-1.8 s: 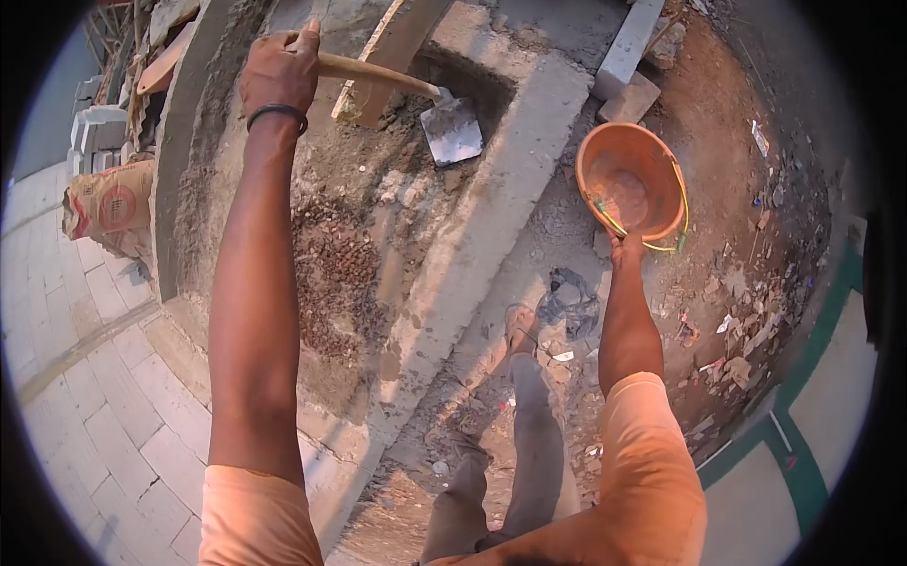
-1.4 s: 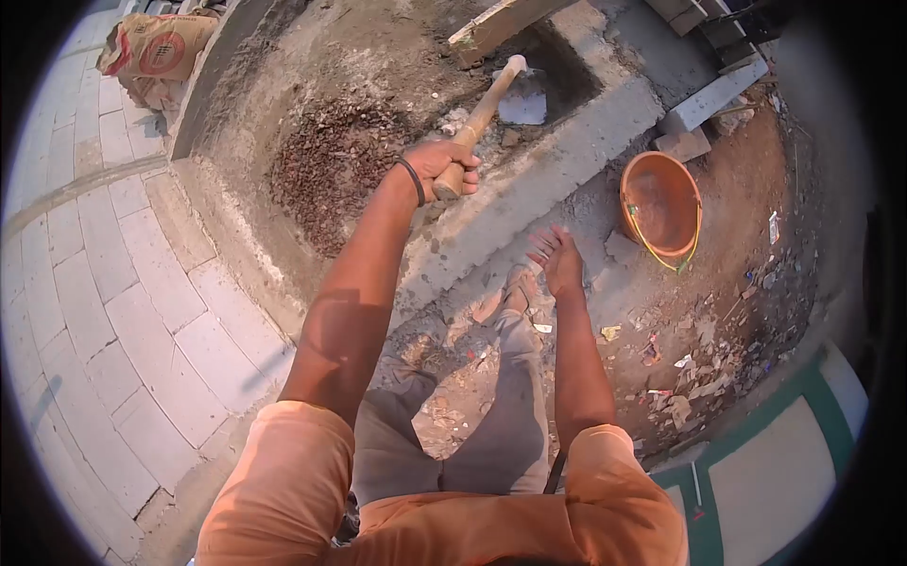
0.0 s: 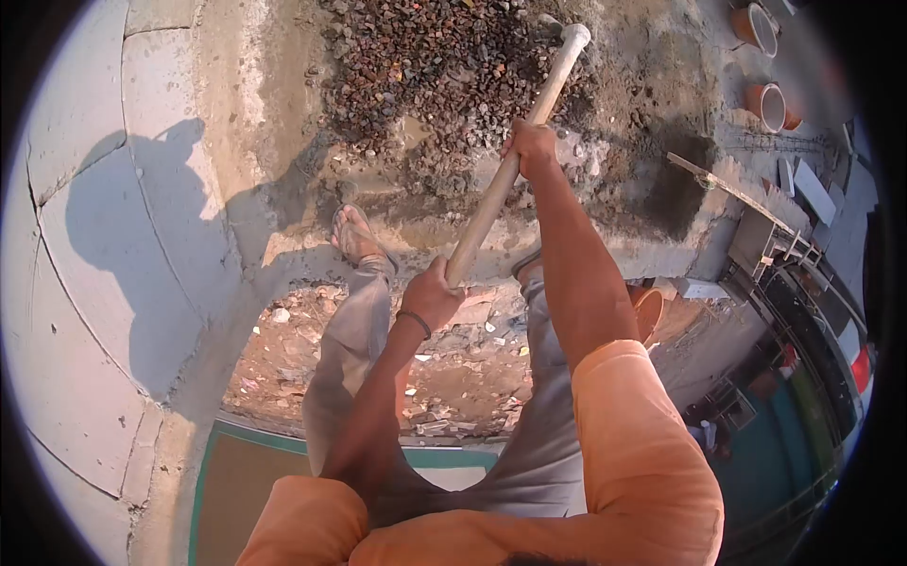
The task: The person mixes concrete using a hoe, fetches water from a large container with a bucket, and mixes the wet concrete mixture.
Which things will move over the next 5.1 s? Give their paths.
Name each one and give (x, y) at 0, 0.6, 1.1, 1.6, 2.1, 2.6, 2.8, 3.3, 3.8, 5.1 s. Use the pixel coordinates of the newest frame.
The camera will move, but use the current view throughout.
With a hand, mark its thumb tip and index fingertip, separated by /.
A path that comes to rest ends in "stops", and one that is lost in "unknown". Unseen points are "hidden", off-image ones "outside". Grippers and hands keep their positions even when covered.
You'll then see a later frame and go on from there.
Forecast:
hoe with wooden handle: (516, 156) (591, 177) (491, 215) (519, 164) (477, 152) (564, 143) (486, 164) (454, 180) (439, 166) (447, 240)
left hand: (464, 290)/(449, 270) (491, 361)/(478, 343) (387, 318)/(377, 296) (392, 376)/(377, 358) (415, 313)/(392, 294) (468, 312)/(449, 296) (425, 292)/(404, 276) (385, 422)/(367, 406) (416, 338)/(394, 324) (349, 462)/(344, 392)
right hand: (514, 123)/(517, 127) (602, 187)/(604, 181) (498, 175)/(500, 178) (474, 160)/(490, 159) (465, 118)/(467, 123) (547, 103)/(556, 105) (479, 121)/(482, 124) (375, 189)/(392, 184) (411, 133)/(415, 135) (422, 167)/(426, 169)

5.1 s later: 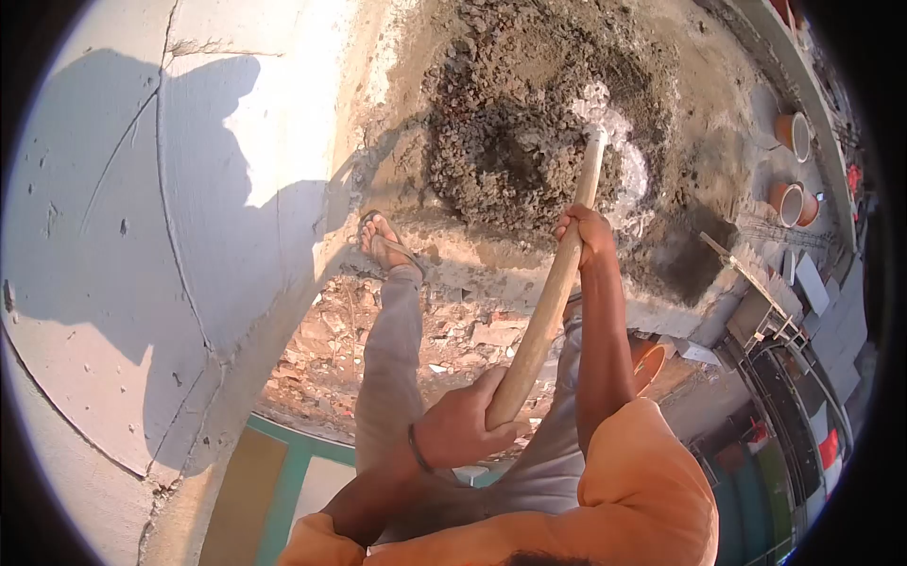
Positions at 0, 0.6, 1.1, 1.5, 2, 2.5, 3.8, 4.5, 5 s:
hoe with wooden handle: (565, 266) (653, 206) (620, 290) (599, 276) (618, 226) (622, 291) (637, 246) (560, 254) (562, 184)
left hand: (527, 431)/(511, 373) (536, 326)/(533, 308) (609, 396)/(584, 381) (496, 386)/(496, 359) (567, 352)/(553, 332) (644, 406)/(615, 373) (538, 380)/(527, 370) (470, 399)/(459, 389) (520, 304)/(503, 293)
right hand: (568, 204)/(569, 207) (660, 175)/(665, 177) (608, 245)/(607, 247) (608, 249)/(609, 250) (617, 192)/(617, 195) (602, 223)/(600, 225) (624, 249)/(627, 248) (542, 254)/(550, 254) (559, 155)/(560, 159)

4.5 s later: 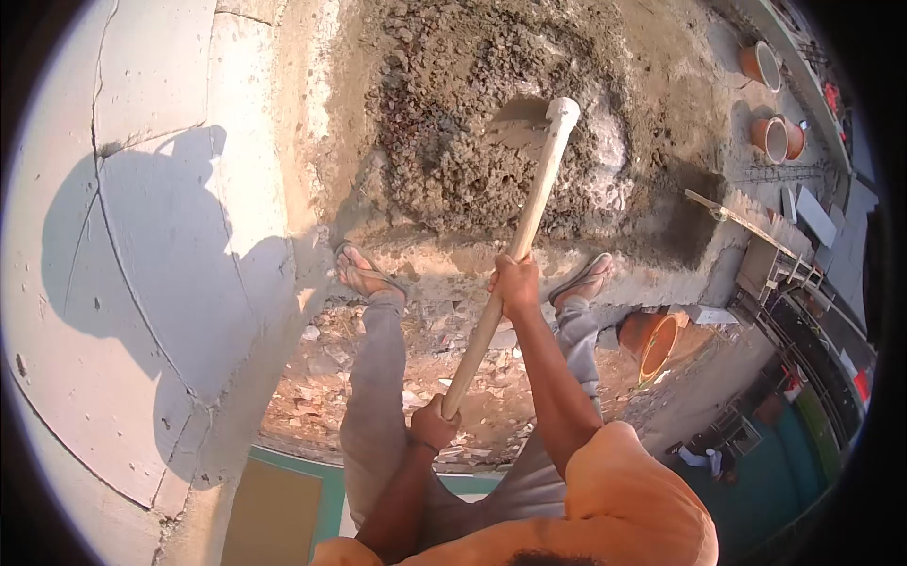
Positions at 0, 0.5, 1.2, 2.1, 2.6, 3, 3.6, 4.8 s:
hoe with wooden handle: (520, 248) (507, 175) (456, 101) (463, 150) (477, 271) (538, 209) (371, 162) (427, 195)
left hand: (458, 412)/(446, 403) (484, 308)/(467, 301) (442, 258)/(424, 249) (448, 309)/(430, 301) (529, 415)/(512, 416) (526, 392)/(509, 381) (386, 312)/(373, 300) (455, 339)/(436, 329)
right hand: (499, 252)/(508, 251) (500, 145)/(503, 149) (449, 58)/(454, 63) (454, 121)/(462, 122) (458, 250)/(459, 250) (520, 224)/(530, 219) (368, 136)/(376, 138) (415, 169)/(426, 168)

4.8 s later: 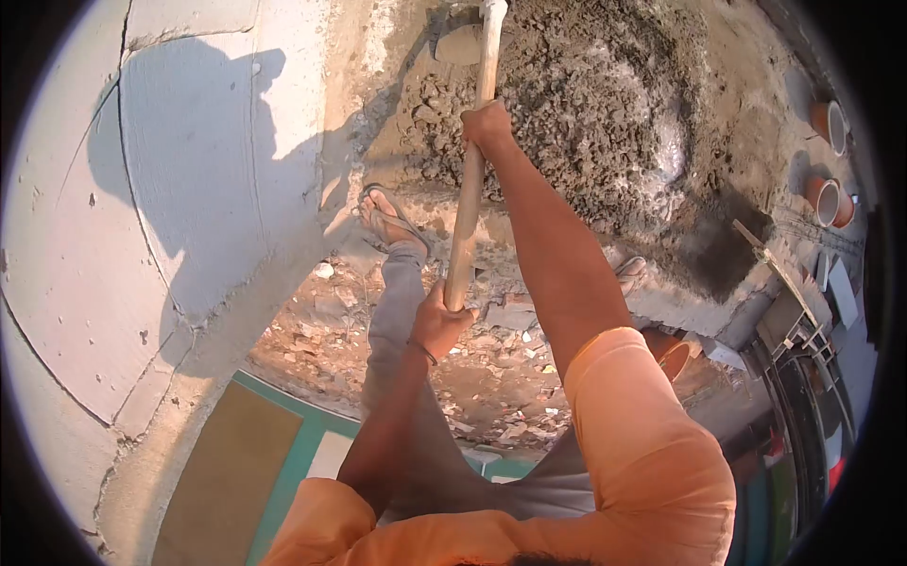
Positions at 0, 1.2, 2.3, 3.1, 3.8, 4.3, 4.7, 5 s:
hoe with wooden handle: (478, 149) (569, 222) (586, 142) (700, 194) (635, 190) (550, 183) (491, 257) (570, 173)
left hand: (473, 308)/(455, 293) (501, 347)/(492, 324) (542, 293)/(529, 277) (608, 305)/(596, 285) (508, 358)/(496, 340) (479, 314)/(468, 291) (327, 374)/(317, 363) (507, 331)/(492, 314)
right hand: (470, 120)/(481, 122) (574, 188)/(573, 192) (588, 84)/(591, 94) (703, 162)/(699, 168) (625, 174)/(629, 180) (560, 143)/(556, 151) (462, 247)/(468, 248) (566, 135)/(573, 139)

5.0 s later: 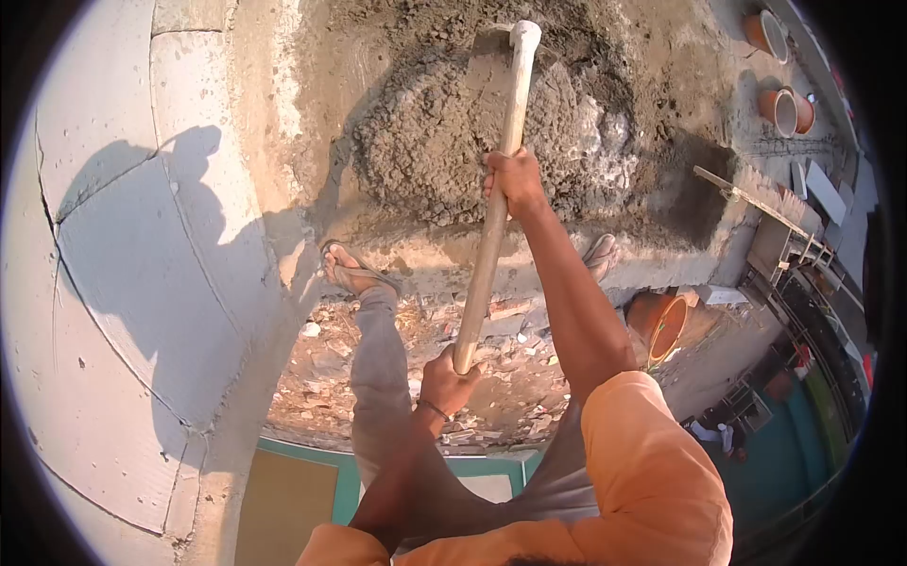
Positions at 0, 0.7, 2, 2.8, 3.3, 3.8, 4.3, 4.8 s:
hoe with wooden handle: (500, 191) (509, 255) (617, 242) (540, 260) (499, 260) (429, 310) (489, 186) (602, 257)
left hand: (480, 362)/(463, 348) (486, 422)/(474, 414) (534, 352)/(523, 331) (381, 403)/(368, 391) (420, 363)/(404, 340) (326, 447)/(316, 441) (481, 326)/(461, 319) (498, 385)/(494, 377)
right hand: (486, 152)/(495, 153) (501, 244)/(509, 243) (623, 208)/(622, 215) (533, 247)/(540, 251) (518, 214)/(517, 217) (410, 304)/(417, 302) (484, 112)/(484, 115) (598, 246)/(599, 246)

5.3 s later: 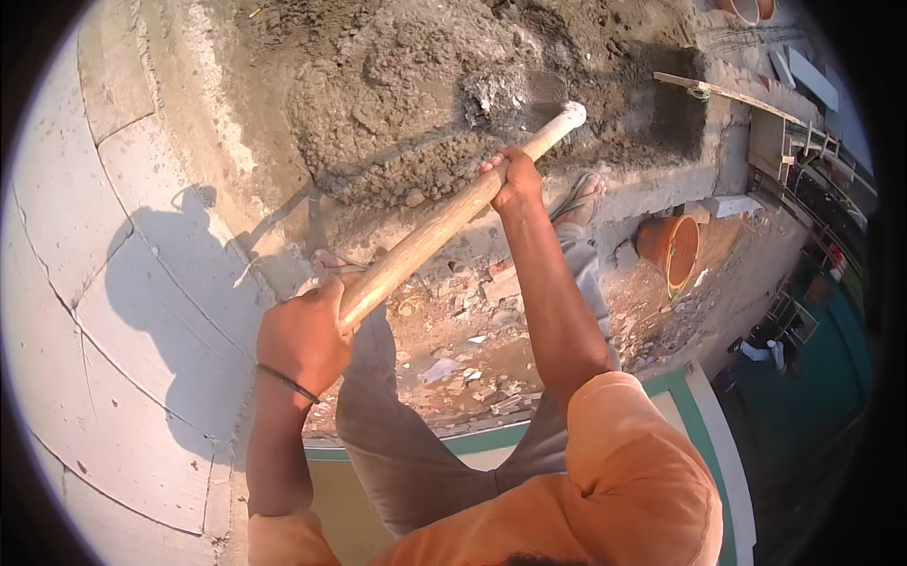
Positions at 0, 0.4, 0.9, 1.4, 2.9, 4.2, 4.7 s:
hoe with wooden handle: (472, 200) (404, 132) (495, 185) (410, 220) (441, 105) (506, 147) (411, 271)
left hand: (351, 322)/(333, 305) (433, 302)/(415, 292) (510, 383)/(490, 370) (356, 349)/(343, 337) (463, 261)/(443, 252) (458, 262)/(438, 244) (313, 408)/(306, 405)
right hand: (503, 148)/(504, 149) (388, 86)/(400, 87) (473, 177)/(487, 173) (428, 169)/(431, 170) (430, 57)/(437, 62) (525, 98)/(527, 103) (374, 272)/(385, 271)

